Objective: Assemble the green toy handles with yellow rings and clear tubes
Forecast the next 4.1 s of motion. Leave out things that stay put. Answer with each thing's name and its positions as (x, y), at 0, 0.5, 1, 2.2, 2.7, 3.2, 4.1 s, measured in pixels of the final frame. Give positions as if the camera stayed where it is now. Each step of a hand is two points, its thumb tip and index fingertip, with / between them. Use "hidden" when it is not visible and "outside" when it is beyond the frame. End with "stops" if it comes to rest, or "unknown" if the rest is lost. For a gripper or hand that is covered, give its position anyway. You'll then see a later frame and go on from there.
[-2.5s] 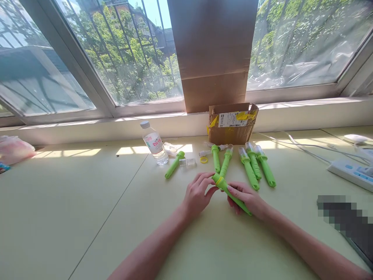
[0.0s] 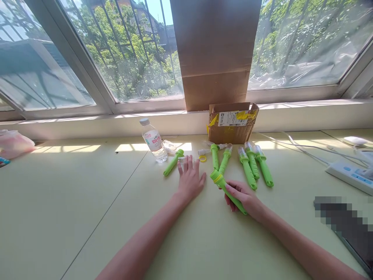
small clear plastic tube: (203, 152) hidden hidden hidden hidden hidden (198, 158)
left hand: (204, 173)/(200, 161) (208, 165)/(208, 155) (207, 165)/(206, 155) (207, 160)/(205, 151) (205, 160)/(206, 156) (205, 164)/(203, 156) (204, 159)/(198, 154)

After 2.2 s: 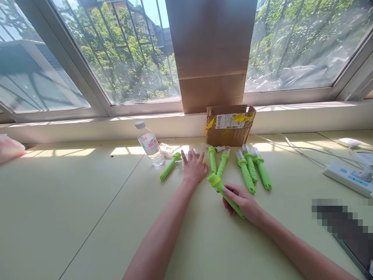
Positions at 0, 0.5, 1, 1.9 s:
left hand: (205, 163)/(203, 154) (202, 163)/(204, 159) (202, 168)/(201, 159) (202, 162)/(195, 157)

